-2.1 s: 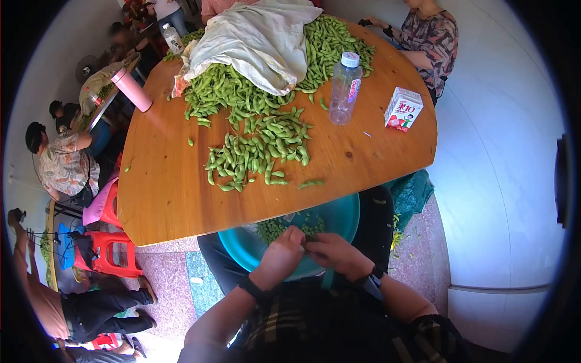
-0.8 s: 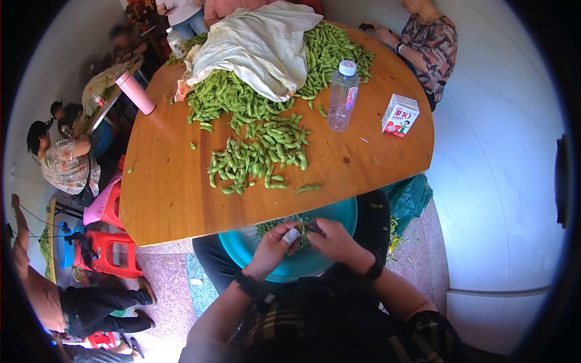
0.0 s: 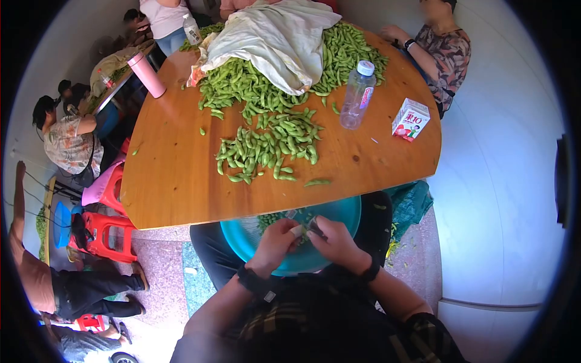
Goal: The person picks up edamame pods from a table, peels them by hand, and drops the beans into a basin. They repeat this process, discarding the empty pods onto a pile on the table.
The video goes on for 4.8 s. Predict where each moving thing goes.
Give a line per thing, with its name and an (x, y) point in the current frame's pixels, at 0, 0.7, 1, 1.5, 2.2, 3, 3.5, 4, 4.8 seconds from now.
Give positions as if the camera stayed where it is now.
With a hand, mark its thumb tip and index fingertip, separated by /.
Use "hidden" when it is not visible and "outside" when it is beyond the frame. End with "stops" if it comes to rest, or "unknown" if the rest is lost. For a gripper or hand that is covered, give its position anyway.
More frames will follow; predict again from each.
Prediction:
green edamame pod: (305, 230) (305, 233) (304, 237) (306, 238) (370, 212) hidden hidden hidden hidden
green edamame pod: (286, 178) (286, 178) (286, 178) (286, 178) (286, 178) (310, 211) (314, 218) (309, 225) (311, 230)
left hand: (301, 228)/(302, 230) (297, 230)/(300, 232) (301, 234)/(302, 240) (299, 242)/(301, 245) (287, 238)/(291, 229) (308, 218)/(312, 203) (310, 230)/(317, 213) (301, 233)/(308, 219) (303, 235)/(313, 221)
right hand: (309, 234)/(319, 232) (310, 238)/(315, 233) (309, 244)/(313, 241) (309, 242)/(315, 238) (379, 220)/(381, 219) (327, 226)/(323, 233) (325, 233)/(324, 242) (316, 235)/(313, 238) (314, 236)/(311, 234)

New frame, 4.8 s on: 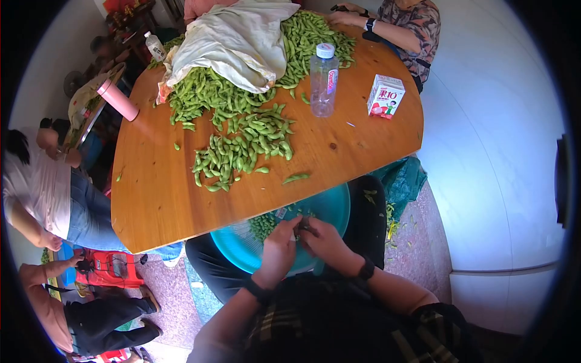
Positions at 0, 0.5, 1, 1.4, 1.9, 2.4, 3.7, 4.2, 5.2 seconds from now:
left hand: (291, 234)/(298, 218) (289, 224)/(290, 221) (286, 229)/(286, 214) (288, 234)/(289, 214) (286, 234)/(291, 216) (291, 227)/(293, 218) (298, 231)/(300, 226) (301, 227)/(298, 224) (298, 225)/(304, 219)
right hand: (301, 233)/(299, 232) (302, 233)/(306, 236) (297, 231)/(302, 236) (297, 234)/(299, 237) (298, 234)/(296, 232) (304, 228)/(306, 224) (308, 232)/(315, 229) (305, 230)/(315, 229) (302, 231)/(307, 227)

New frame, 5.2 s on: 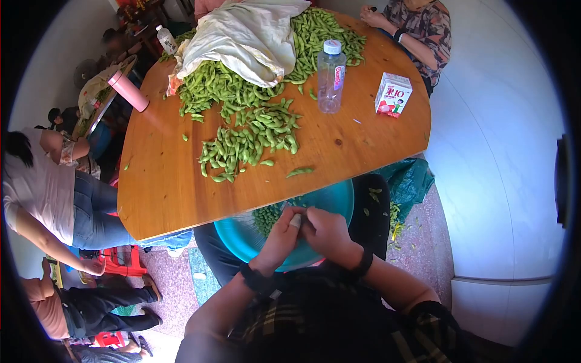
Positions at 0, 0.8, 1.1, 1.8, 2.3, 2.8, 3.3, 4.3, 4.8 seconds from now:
green edamame pod: (267, 162) (292, 192) (301, 203) (311, 222) (307, 219) (305, 218) (305, 217) (304, 223) hidden
left hand: (300, 219)/(307, 213) (272, 167)/(273, 160) (299, 205)/(305, 197) (306, 227)/(313, 222) (301, 219)/(306, 212) (299, 217)/(302, 211) (298, 218)/(301, 214) (296, 225)/(299, 219) (278, 199)/(275, 194)
right hand: (303, 225)/(308, 221) (373, 219)/(371, 214) (317, 214)/(308, 214) (311, 221)/(308, 224) (315, 225)/(315, 233) (314, 225)/(312, 232) (311, 229)/(305, 230) (311, 232)/(307, 228) (398, 216)/(397, 214)

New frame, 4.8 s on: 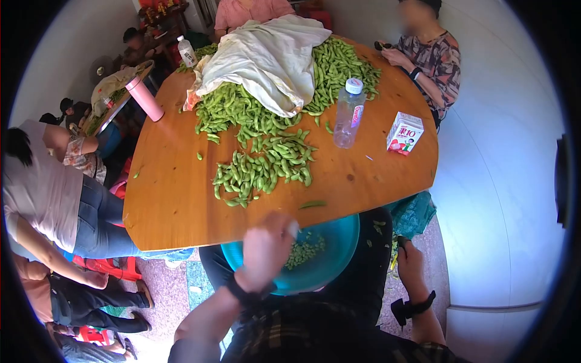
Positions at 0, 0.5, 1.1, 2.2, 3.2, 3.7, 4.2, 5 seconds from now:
green edamame pod: hidden (295, 204) (306, 239) (304, 242) (308, 242) (308, 245) (307, 243) (394, 227)
left hand: (291, 230)/(288, 224) (291, 216)/(288, 211) (303, 249)/(307, 228) (300, 254)/(302, 236) (301, 245)/(309, 238) (303, 247)/(305, 245) (304, 252)/(304, 251) (292, 248)/(292, 246)
right hand: (400, 249)/(399, 247) (339, 233)/(335, 232) (316, 252)/(316, 258) (310, 256)/(309, 261) (315, 251)/(315, 248) (315, 249)/(316, 247) (314, 247)/(313, 247) (402, 239)/(400, 232)

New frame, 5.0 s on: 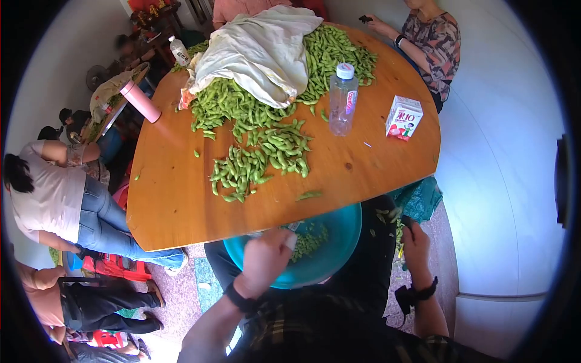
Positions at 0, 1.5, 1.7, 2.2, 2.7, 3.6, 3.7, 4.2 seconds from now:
green edamame pod: hidden (303, 238) (305, 236) (303, 239) (307, 239) (307, 245) (310, 249) (349, 218)
left hand: (291, 242)/(290, 239) (299, 245)/(300, 226) (299, 246)/(303, 227) (300, 248)/(306, 233) (302, 247)/(308, 231) (301, 250)/(308, 239) (300, 249)/(308, 242) (284, 243)/(278, 244)
right hand: (405, 228)/(404, 221) (311, 249)/(316, 251) (314, 248)/(317, 254) (319, 249)/(317, 253) (317, 249)/(319, 259) (315, 250)/(316, 256) (316, 252)/(312, 254) (353, 227)/(349, 221)

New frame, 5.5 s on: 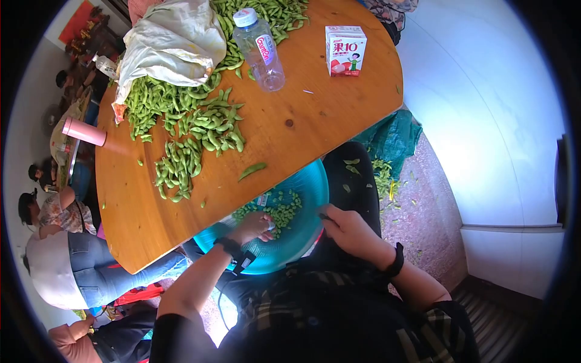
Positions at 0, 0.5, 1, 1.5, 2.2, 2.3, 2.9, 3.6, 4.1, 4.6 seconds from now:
green edamame pod: hidden (274, 219) (271, 226) (275, 231) (275, 211) (288, 202) hidden hidden hidden hidden
long thin edamame pod: (252, 170) (252, 170) (252, 170) (252, 170) (252, 170) (252, 170) (252, 170) (292, 193) (378, 180) hidden
left hand: (273, 225)/(274, 226) (271, 227)/(274, 211) (267, 235)/(267, 218) (265, 235)/(273, 226) (271, 239)/(276, 225) (275, 250)/(281, 239) (253, 189)/(250, 179) (275, 209)/(276, 190) (228, 156)/(224, 149) (239, 209)/(245, 194)
right hand: (326, 222)/(322, 216) (284, 230)/(289, 238) (278, 237)/(279, 242) (280, 240)/(274, 238) (283, 218)/(277, 212) (299, 210)/(292, 201) (392, 195)/(393, 192) (306, 209)/(303, 207) (373, 199)/(375, 197) (259, 216)/(264, 225)

